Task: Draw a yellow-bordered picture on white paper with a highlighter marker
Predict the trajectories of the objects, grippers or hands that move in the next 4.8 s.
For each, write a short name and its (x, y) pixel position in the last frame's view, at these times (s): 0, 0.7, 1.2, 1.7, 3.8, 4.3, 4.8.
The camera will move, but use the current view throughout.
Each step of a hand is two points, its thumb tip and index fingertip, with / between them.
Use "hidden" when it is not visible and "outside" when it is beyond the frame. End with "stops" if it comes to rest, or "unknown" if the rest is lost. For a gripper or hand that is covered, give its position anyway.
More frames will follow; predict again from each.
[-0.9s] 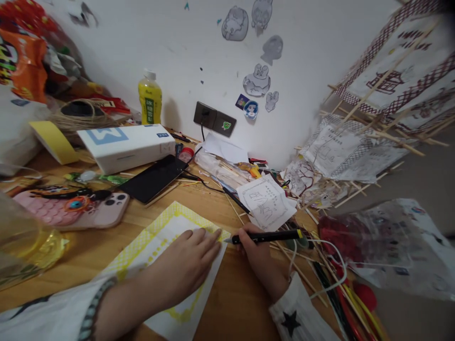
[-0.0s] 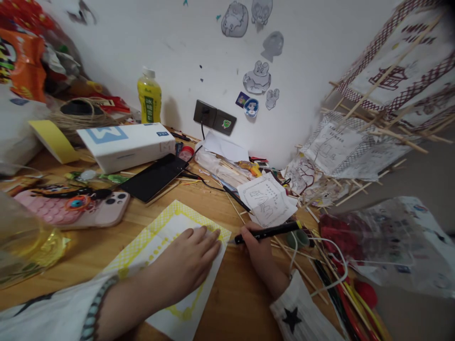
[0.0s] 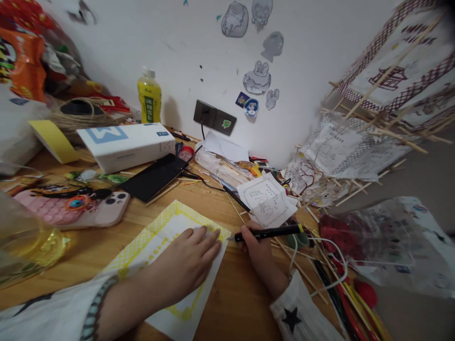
white paper with yellow-bordered drawing: (173, 261) (173, 261) (173, 261) (173, 260) (211, 236) (227, 210) (222, 212)
black marker with yellow end: (267, 233) (268, 232) (269, 231) (276, 230) (255, 240) (265, 236) (274, 239)
left hand: (210, 261)/(219, 247) (211, 263)/(220, 247) (210, 264)/(220, 247) (210, 262)/(221, 247) (204, 215)/(198, 214) (204, 213)/(201, 213) (201, 219)/(211, 204)
right hand: (240, 228)/(240, 238) (241, 227)/(243, 237) (243, 227)/(244, 236) (251, 221)/(249, 232) (242, 220)/(240, 209) (260, 214)/(263, 206) (266, 214)/(263, 203)

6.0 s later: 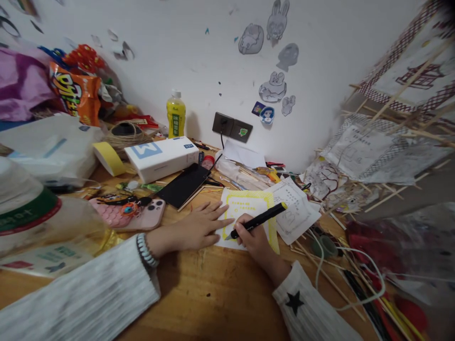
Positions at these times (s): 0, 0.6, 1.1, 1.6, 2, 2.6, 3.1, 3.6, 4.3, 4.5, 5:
black marker with yellow end: (259, 220) (258, 220) (261, 220) (258, 218) (263, 219) (266, 220) (263, 219) (269, 221) (274, 224) stops
right hand: (234, 224)/(236, 233) (233, 224)/(237, 235) (237, 224)/(239, 234) (237, 227)/(242, 237) (240, 225)/(241, 232) (243, 224)/(245, 233) (244, 227)/(248, 236) (246, 226)/(249, 235) (250, 225)/(252, 233) (251, 227)/(254, 238) (252, 225)/(253, 234)

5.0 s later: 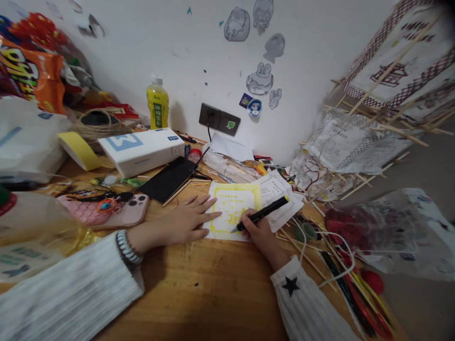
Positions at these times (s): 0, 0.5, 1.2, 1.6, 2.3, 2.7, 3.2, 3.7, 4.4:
black marker with yellow end: (262, 214) (265, 215) (267, 215) (265, 212) (269, 213) (273, 215) (273, 213) (276, 215) (278, 217)
right hand: (240, 216)/(240, 225) (244, 216)/(245, 226) (246, 217)/(247, 225) (247, 219)/(248, 228) (251, 219)/(252, 230) (251, 217)/(253, 227) (254, 219)/(255, 228) (255, 220)/(257, 228) (258, 219)/(259, 227)

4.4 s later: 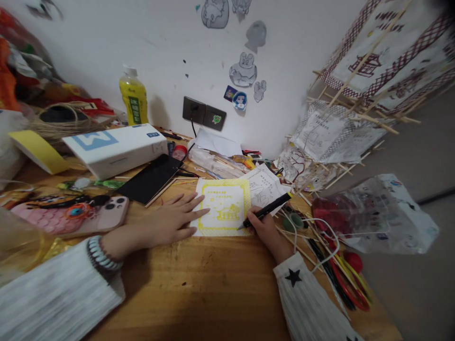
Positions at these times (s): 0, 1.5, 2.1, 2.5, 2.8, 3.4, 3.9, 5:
black marker with yellow end: (266, 210) (269, 226) (249, 240) (249, 244) (246, 248) (252, 244) (257, 240) (258, 240)
left hand: (195, 229)/(210, 211) (205, 239)/(212, 219) (201, 242)/(214, 219) (200, 243)/(217, 223) (200, 244)/(216, 223) (199, 243)/(216, 227) stops
right hand: (246, 214)/(248, 221) (243, 216)/(241, 208) (220, 235)/(220, 243) (219, 239)/(217, 246) (215, 247)/(214, 254) (222, 237)/(222, 245) (226, 234)/(227, 243) (230, 233)/(229, 242)

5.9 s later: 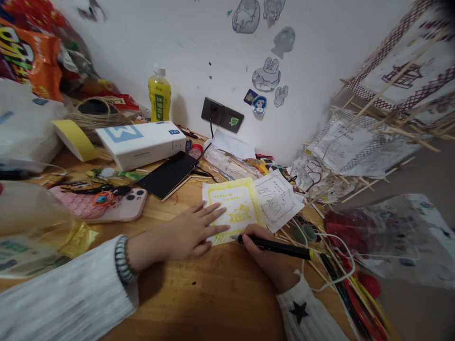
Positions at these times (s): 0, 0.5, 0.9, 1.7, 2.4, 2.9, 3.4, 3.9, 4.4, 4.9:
white paper with yellow-bordered drawing: (232, 209) (232, 209) (232, 209) (232, 209) (232, 209) (232, 209) (231, 211) (217, 220) (210, 220) (210, 221)
black marker with yellow end: (274, 246) (271, 252) (275, 245) (278, 243) (276, 247) (279, 242) (287, 237) (285, 237) (275, 235) (273, 238)
left hand: (208, 244)/(230, 229) (208, 243)/(230, 232) (208, 243)/(232, 233) (206, 243)/(230, 233) (207, 243)/(229, 233) (207, 243)/(229, 233) (210, 243)/(228, 233) (214, 247)/(236, 239) (212, 251)/(233, 240) (211, 252)/(232, 241)
right hand: (245, 236)/(243, 243) (241, 242)/(238, 248) (246, 234)/(245, 243) (249, 234)/(248, 242) (245, 240)/(243, 248) (250, 231)/(251, 241) (258, 226)/(255, 233) (253, 225)/(250, 223) (245, 230)/(247, 241) (242, 233)/(243, 242)

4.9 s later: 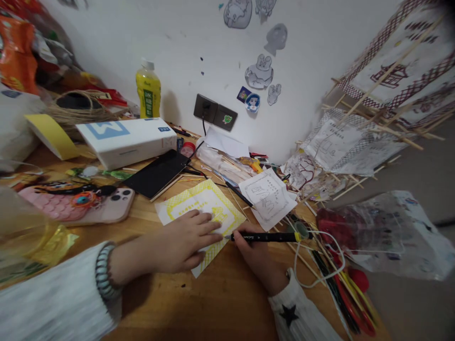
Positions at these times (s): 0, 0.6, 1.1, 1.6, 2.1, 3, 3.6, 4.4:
black marker with yellow end: (265, 237) (267, 234) (267, 230) (267, 232) (265, 233) (267, 230) (266, 230) (267, 226)

